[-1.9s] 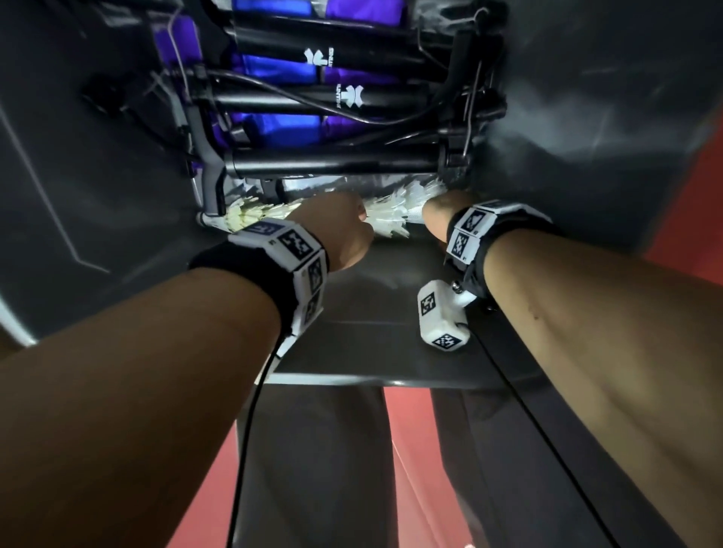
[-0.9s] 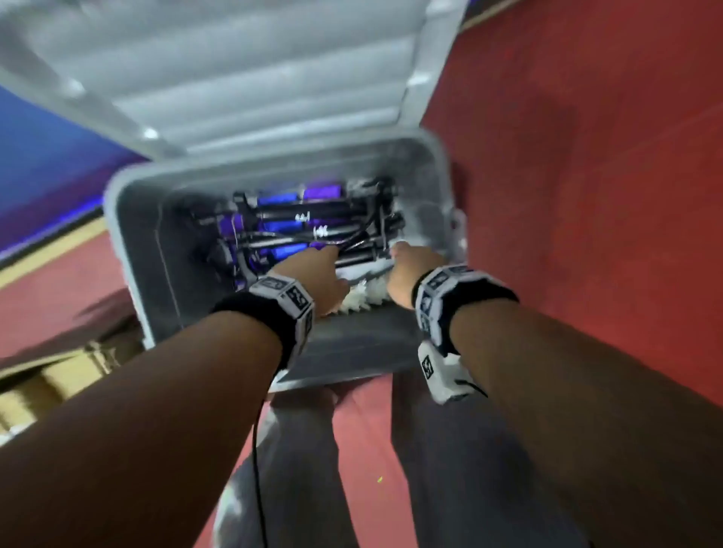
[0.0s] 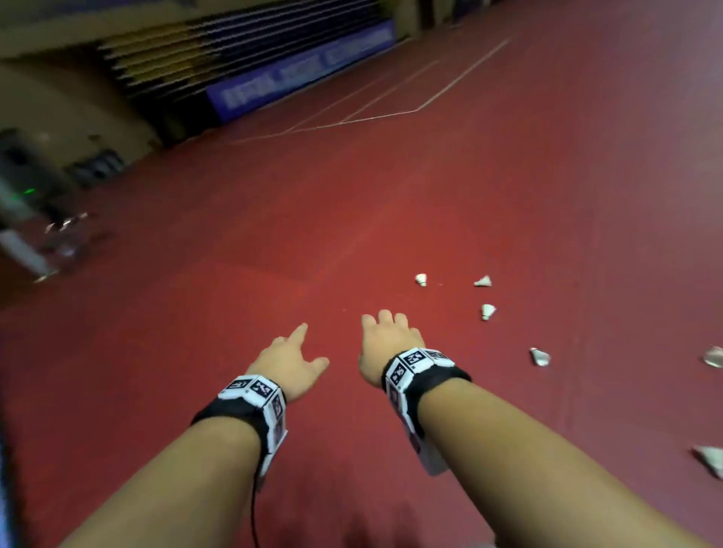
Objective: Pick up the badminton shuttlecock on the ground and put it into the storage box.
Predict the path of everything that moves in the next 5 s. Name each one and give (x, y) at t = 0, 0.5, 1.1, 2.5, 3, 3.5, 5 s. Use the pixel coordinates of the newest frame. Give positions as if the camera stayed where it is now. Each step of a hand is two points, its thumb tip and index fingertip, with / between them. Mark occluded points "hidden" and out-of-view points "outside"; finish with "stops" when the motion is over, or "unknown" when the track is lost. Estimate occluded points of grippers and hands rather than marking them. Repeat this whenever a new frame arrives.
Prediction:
white feather shuttlecock: (421, 279) (421, 279) (421, 279) (421, 281) (433, 274) (461, 180) (365, 490)
white feather shuttlecock: (483, 281) (483, 281) (483, 281) (483, 281) (459, 276) (471, 185) (252, 442)
left hand: (323, 359)/(300, 323) (433, 260)/(421, 239) (401, 218)/(394, 207) (419, 279)/(418, 277) (432, 269)/(430, 272) (459, 178)/(457, 178) (354, 468)/(365, 467)
right hand: (359, 356)/(362, 328) (525, 267)/(526, 253) (454, 201)/(458, 192) (473, 280)/(488, 274) (461, 267)/(464, 271) (464, 179)/(466, 180) (238, 427)/(236, 435)

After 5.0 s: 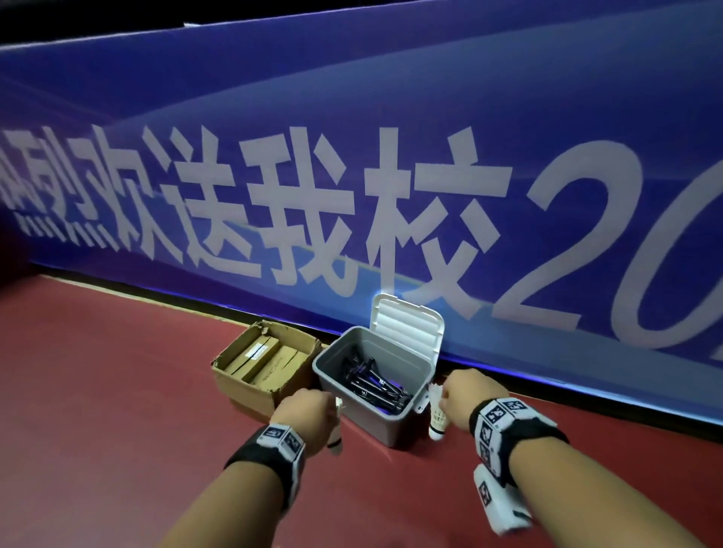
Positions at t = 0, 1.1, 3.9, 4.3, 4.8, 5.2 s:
white feather shuttlecock: (336, 429) (359, 277) (364, 391) (343, 382) hidden hidden
white feather shuttlecock: (437, 412) (411, 303) hidden hidden hidden hidden
left hand: (333, 414)/(326, 422) (355, 272)/(353, 275) (360, 389)/(360, 385) (342, 375)/(345, 381) unknown
right hand: (446, 404)/(452, 407) (409, 297)/(416, 300) (385, 410)/(388, 414) (344, 376)/(345, 379) (337, 389)/(337, 395) (347, 387)/(347, 392)

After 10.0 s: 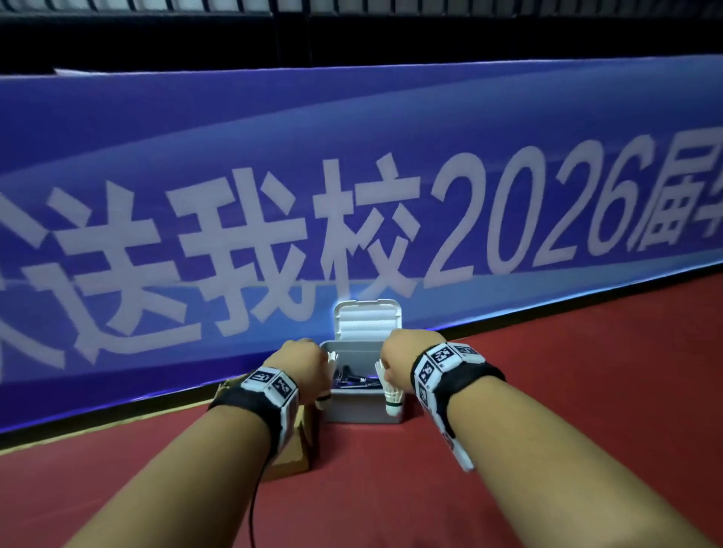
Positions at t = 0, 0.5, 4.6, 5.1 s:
white feather shuttlecock: (328, 375) (354, 322) hidden hidden
white feather shuttlecock: (390, 389) (414, 318) hidden hidden
left hand: (325, 374)/(311, 385) (353, 327)/(348, 329) (336, 371)/(333, 374) (306, 277)/(291, 280)
right hand: (392, 377)/(400, 376) (419, 303)/(424, 305) (356, 366)/(359, 370) (327, 271)/(325, 274)

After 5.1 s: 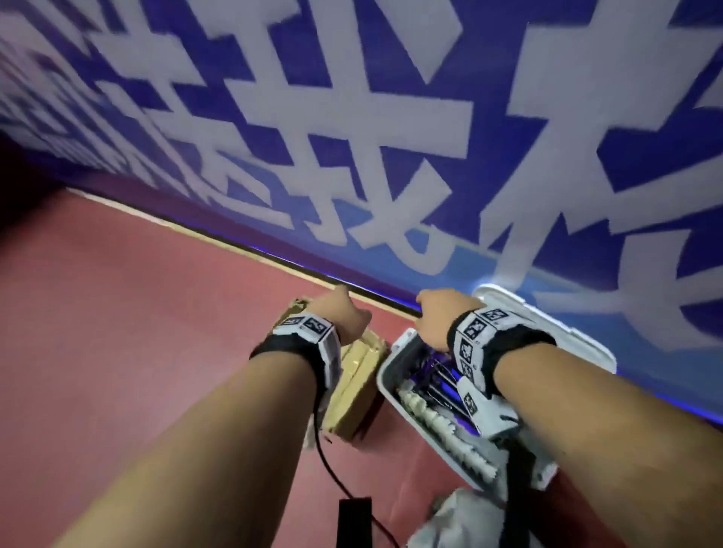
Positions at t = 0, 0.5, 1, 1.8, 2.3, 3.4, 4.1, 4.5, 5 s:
left hand: (370, 311)/(348, 292) outside unknown
right hand: (427, 320)/(425, 315) outside unknown

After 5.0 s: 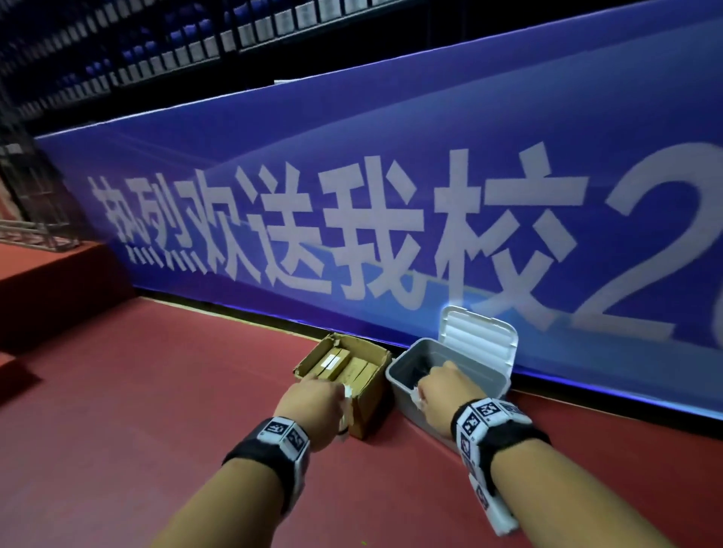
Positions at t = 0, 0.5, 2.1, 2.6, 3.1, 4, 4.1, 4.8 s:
white feather shuttlecock: (346, 411) (402, 365) (428, 320) (410, 374) (407, 379) (424, 386) (429, 387) hidden
white feather shuttlecock: (417, 399) (477, 385) (462, 344) (429, 392) (424, 395) hidden hidden hidden
left hand: (334, 402)/(335, 406) (395, 356)/(394, 363) (425, 322)/(423, 325) (405, 376)/(403, 380) (403, 381)/(401, 385) (418, 385)/(422, 388) (425, 386)/(429, 389) (403, 391)/(401, 395)
right hand: (419, 396)/(423, 402) (481, 378)/(481, 378) (467, 341)/(468, 348) (434, 391)/(435, 398) (426, 393)/(429, 399) (425, 389)/(427, 389) (429, 389)/(430, 391) (424, 402)/(426, 409)

